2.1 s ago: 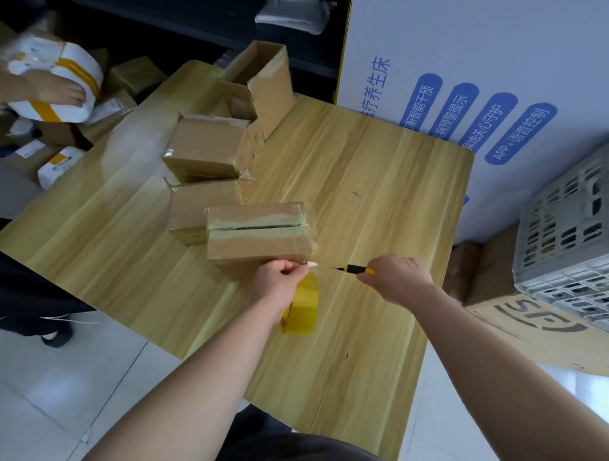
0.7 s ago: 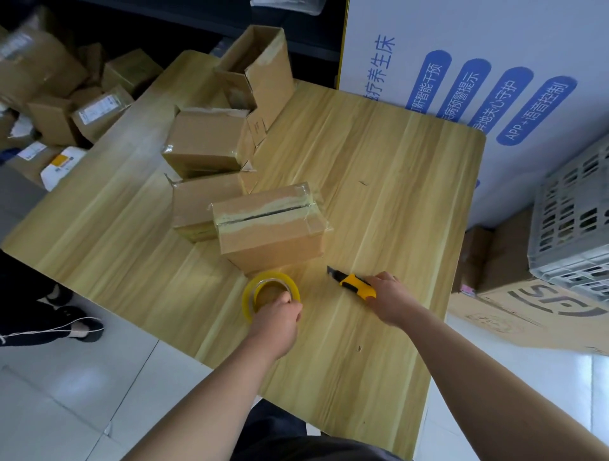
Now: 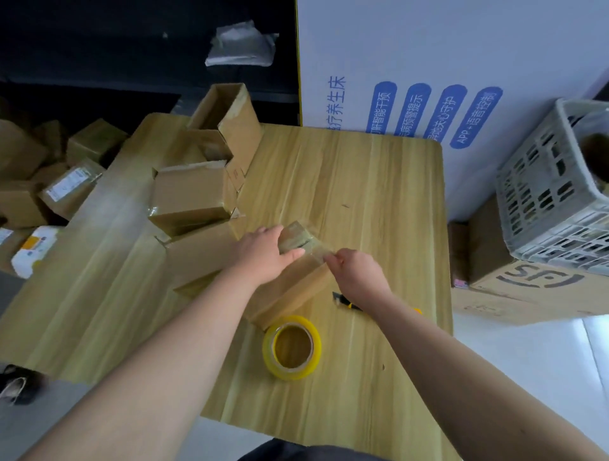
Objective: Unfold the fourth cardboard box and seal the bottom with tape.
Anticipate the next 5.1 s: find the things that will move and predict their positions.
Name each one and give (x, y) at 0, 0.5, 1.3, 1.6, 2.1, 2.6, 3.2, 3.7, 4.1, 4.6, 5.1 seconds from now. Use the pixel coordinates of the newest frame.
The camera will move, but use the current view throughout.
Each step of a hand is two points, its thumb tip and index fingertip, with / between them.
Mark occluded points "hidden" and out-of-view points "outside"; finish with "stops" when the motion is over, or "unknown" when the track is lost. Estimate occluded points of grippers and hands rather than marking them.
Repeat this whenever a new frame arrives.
cardboard box with taped seam: (287, 276) (287, 273) (286, 275) (285, 275) (280, 274) (280, 272) (305, 240) stops
yellow tape roll: (292, 347) (292, 347) (292, 347) (292, 347) (292, 347) (292, 347) (292, 347) (292, 347) (294, 349) (292, 348) (306, 330)
left hand: (302, 247)/(279, 224) (300, 216)/(289, 227) (300, 217)/(293, 222) (303, 209)/(293, 222) (304, 218)/(306, 225) (300, 241)/(287, 219) (306, 224)/(278, 218) (267, 299)/(258, 287) (292, 385)/(283, 350) (287, 359)/(280, 353) (293, 335)/(306, 338)
right hand: (326, 251)/(339, 272) (335, 247)/(329, 262) (330, 248)/(321, 249) (330, 249)/(319, 255) (328, 248)/(324, 244) (328, 248)/(324, 248) (323, 229)/(333, 219) (334, 299)/(340, 284) (321, 358)/(314, 323) (326, 348)/(317, 314) (327, 328)/(329, 300)

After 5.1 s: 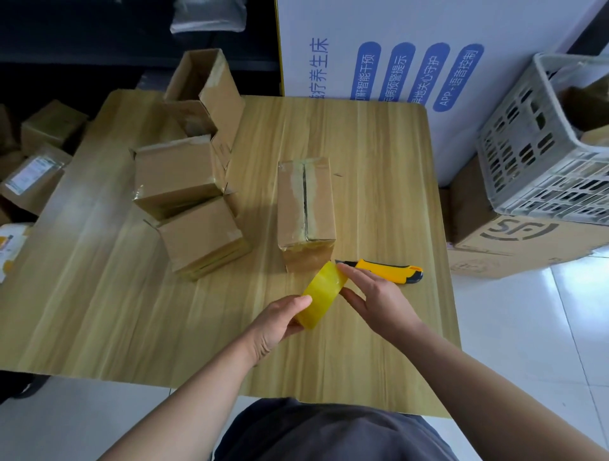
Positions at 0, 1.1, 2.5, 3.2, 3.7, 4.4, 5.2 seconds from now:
cardboard box with taped seam: (306, 212) (306, 212) (306, 212) (306, 212) (306, 212) (308, 195) (334, 187)
yellow tape roll: (321, 295) (342, 320) (390, 256) (372, 242) (356, 249) (333, 271) (337, 271)
left hand: (311, 300)/(319, 304) (334, 291)/(340, 274) (276, 235)/(279, 240) (268, 233)/(268, 240) (265, 240)/(271, 231) (288, 214)/(257, 210) (331, 250)/(312, 251)
right hand: (340, 291)/(339, 264) (356, 297)/(350, 284) (368, 239)/(400, 249) (349, 232)/(381, 237) (340, 237)/(361, 246) (335, 252)/(351, 273) (343, 257)/(346, 274)

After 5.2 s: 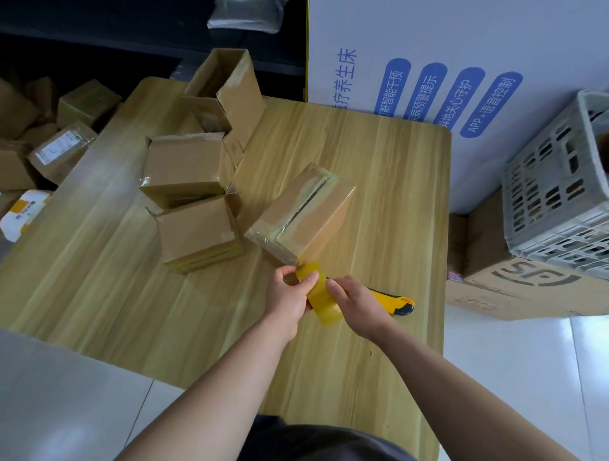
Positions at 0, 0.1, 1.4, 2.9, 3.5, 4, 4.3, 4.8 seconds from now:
cardboard box with taped seam: (303, 214) (303, 214) (303, 214) (323, 212) (326, 208) (320, 211) (311, 205) (310, 188)
yellow tape roll: (319, 293) (317, 295) (300, 293) (272, 302) (279, 308) stops
yellow and black utility knife: (388, 302) (390, 301) (358, 260) (361, 297) stops
left hand: (317, 269)/(300, 266) (317, 272)/(300, 268) (299, 260)/(295, 263) (287, 322)/(296, 307) (286, 214)/(284, 215) (295, 221)/(291, 236) (294, 226)/(291, 235) (298, 219)/(307, 199)
right hand: (328, 279)/(330, 296) (341, 278)/(339, 293) (349, 257)/(363, 262) (335, 234)/(327, 215) (351, 215)/(336, 200) (336, 237)/(342, 252) (339, 244)/(343, 252) (338, 242)/(346, 207)

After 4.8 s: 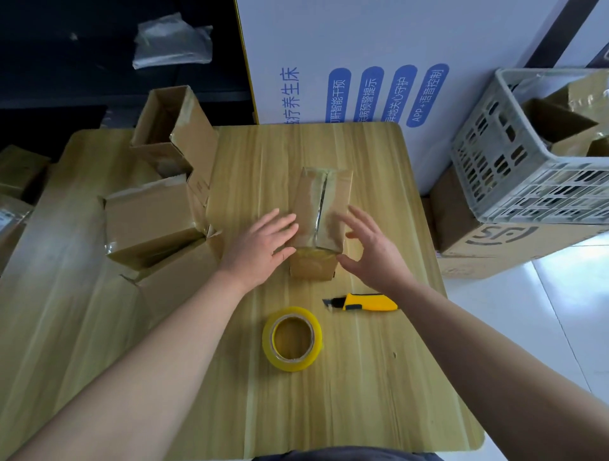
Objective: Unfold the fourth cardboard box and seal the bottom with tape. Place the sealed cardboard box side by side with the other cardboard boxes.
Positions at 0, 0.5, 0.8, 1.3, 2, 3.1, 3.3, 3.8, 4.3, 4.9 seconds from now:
cardboard box with taped seam: (321, 221) (319, 217) (319, 219) (319, 220) (326, 197) (343, 148) (352, 134) (360, 127) (360, 127) (284, 140)
left hand: (293, 246)/(295, 223) (308, 260)/(294, 232) (291, 255)/(294, 227) (276, 223)/(290, 209) (304, 162)/(296, 185) (324, 154)/(310, 155) (336, 137)/(320, 139) (345, 125)/(325, 125) (335, 132)/(336, 149) (250, 128)/(236, 126)
right hand: (338, 257)/(336, 221) (322, 257)/(329, 232) (331, 260)/(329, 231) (333, 235)/(333, 218) (349, 161)/(349, 174) (369, 148)/(362, 166) (377, 130)/(374, 151) (381, 120)/(376, 144) (381, 129)/(377, 148) (308, 143)/(308, 158)

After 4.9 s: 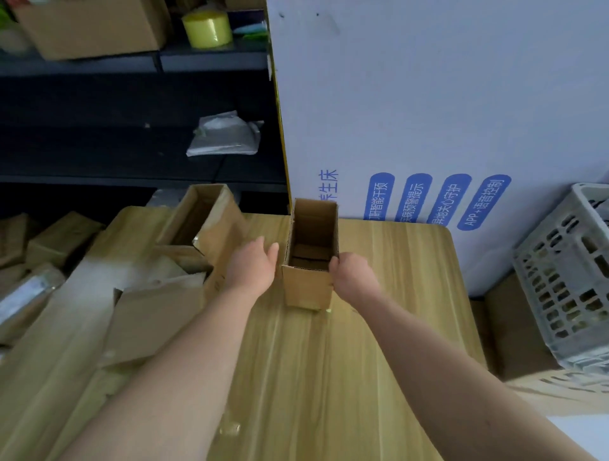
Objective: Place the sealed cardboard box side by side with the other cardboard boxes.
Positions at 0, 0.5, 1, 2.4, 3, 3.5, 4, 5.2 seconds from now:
cardboard box with taped seam: (310, 254) (274, 245) (340, 241) (398, 261) (403, 262) (412, 263) (407, 261) (412, 265)
open cardboard box: (202, 231) (202, 224) (276, 225) (340, 244) (343, 244) (342, 265) (354, 258) (358, 259)
left hand: (274, 241)/(261, 234) (206, 239)/(201, 249) (287, 229)/(276, 247) (373, 250)/(356, 273) (365, 255)/(362, 267) (331, 248)/(323, 241) (337, 257)/(333, 210) (343, 243)/(327, 232)
right hand: (337, 259)/(335, 276) (293, 250)/(295, 260) (366, 244)/(363, 263) (425, 262)/(430, 282) (444, 278)/(438, 282) (454, 279)/(448, 276) (438, 264)/(438, 282) (436, 259)/(444, 253)

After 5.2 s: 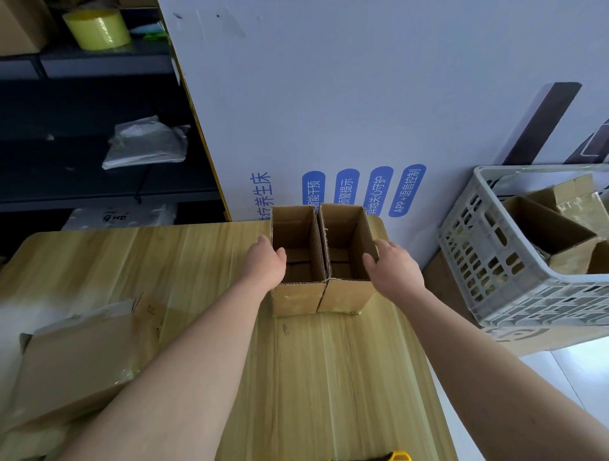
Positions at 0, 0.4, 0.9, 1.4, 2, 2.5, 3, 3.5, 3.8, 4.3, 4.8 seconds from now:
cardboard box with taped seam: (347, 259) (352, 253) stops
narrow cardboard box: (81, 366) (81, 366) (83, 362) (102, 334) (150, 312) (204, 275) (243, 264) (244, 264) (243, 265) (244, 259) (244, 259)
left hand: (279, 246)/(263, 237) (255, 255)/(243, 241) (66, 366)/(57, 356) (36, 342)/(29, 344) (72, 328)/(65, 308) (159, 291)/(157, 305) (208, 281)/(207, 299) (217, 275)/(209, 292) (207, 267)/(201, 289) (123, 336)/(112, 356) outside
right hand: (365, 251)/(373, 243) (318, 253)/(325, 228) (157, 336)/(168, 313) (131, 325)/(142, 310) (172, 294)/(192, 272) (253, 256)/(257, 234) (313, 262)/(326, 245) (314, 265)/(326, 246) (310, 261)/(319, 235) (202, 322)/(206, 286) (132, 440)/(152, 401)

